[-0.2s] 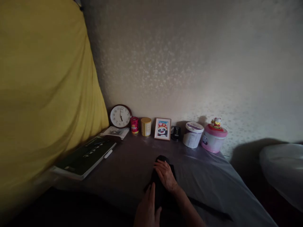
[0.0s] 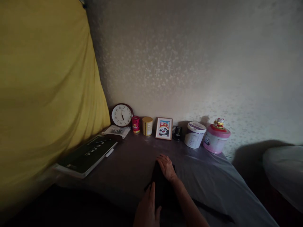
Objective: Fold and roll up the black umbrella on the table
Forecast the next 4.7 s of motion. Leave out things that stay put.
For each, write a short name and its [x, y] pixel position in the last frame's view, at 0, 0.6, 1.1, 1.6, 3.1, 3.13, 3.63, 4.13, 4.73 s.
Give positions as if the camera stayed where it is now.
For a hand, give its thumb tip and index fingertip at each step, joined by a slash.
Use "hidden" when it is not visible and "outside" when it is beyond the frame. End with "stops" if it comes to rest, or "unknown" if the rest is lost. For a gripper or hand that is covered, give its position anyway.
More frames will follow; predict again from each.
right hand: [159, 161]/[155, 160] [177, 170]/[174, 174] [169, 174]/[167, 172] [169, 174]/[166, 168] [159, 184]/[153, 177] [158, 183]/[153, 176] [159, 160]/[156, 156] unknown

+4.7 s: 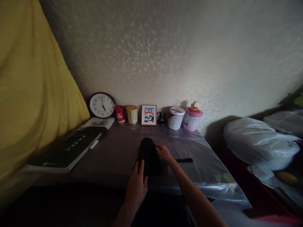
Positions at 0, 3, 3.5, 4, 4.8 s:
black folding umbrella: [148, 158] [155, 161] [158, 155] stops
right hand: [157, 148]/[154, 148] [156, 148]/[159, 143] [161, 142]/[159, 141] [156, 144]/[158, 142] [156, 145]/[157, 145]

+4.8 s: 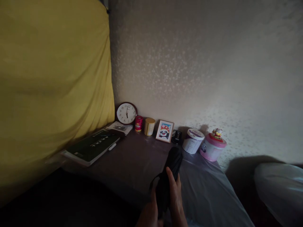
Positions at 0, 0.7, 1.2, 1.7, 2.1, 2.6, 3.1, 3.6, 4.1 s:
black folding umbrella: [168, 178] [168, 179] [166, 179] [166, 180] [166, 183] [164, 182] [159, 182] [158, 181] [157, 180]
right hand: [169, 168]/[169, 167] [168, 169]/[169, 167] [167, 170]/[168, 167] [169, 170]/[167, 167] [166, 170]/[167, 168] [163, 171]/[166, 168] [161, 176]/[167, 169] [162, 184]/[160, 182] [165, 186]/[164, 185]

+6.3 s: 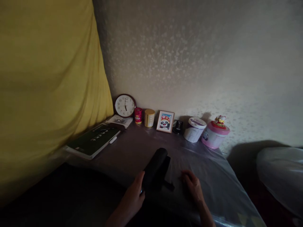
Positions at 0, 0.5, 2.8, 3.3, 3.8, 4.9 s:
black folding umbrella: [154, 170] [151, 167] [168, 168] [171, 172] [174, 175] [172, 178]
left hand: [142, 191]/[146, 172] [130, 184]/[139, 165] [161, 192]/[162, 179] [161, 194]/[163, 178] [160, 197]/[160, 179] [150, 193]/[157, 178]

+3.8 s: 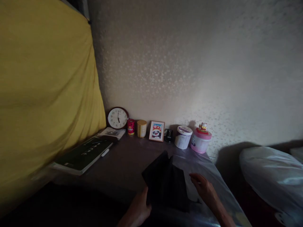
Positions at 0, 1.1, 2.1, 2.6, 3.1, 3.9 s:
left hand: [153, 204]/[153, 186] [143, 202]/[150, 186] [147, 201]/[158, 185] [147, 197]/[155, 184] [150, 212]/[154, 181] [148, 212]/[154, 182]
right hand: [192, 179]/[189, 177] [156, 164]/[153, 166] [158, 166]/[156, 170] [162, 158]/[158, 161] [172, 163]/[171, 161] unknown

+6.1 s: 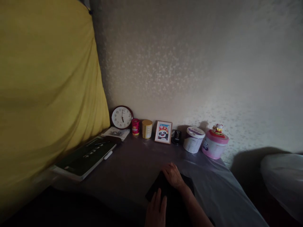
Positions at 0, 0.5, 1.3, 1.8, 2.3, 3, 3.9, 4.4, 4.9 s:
left hand: [158, 211]/[165, 196] [156, 222]/[162, 194] [156, 226]/[161, 194] outside/[161, 194] outside/[161, 195] [161, 217]/[158, 200] [161, 221]/[164, 192] [160, 222]/[163, 191] [162, 219]/[163, 191]

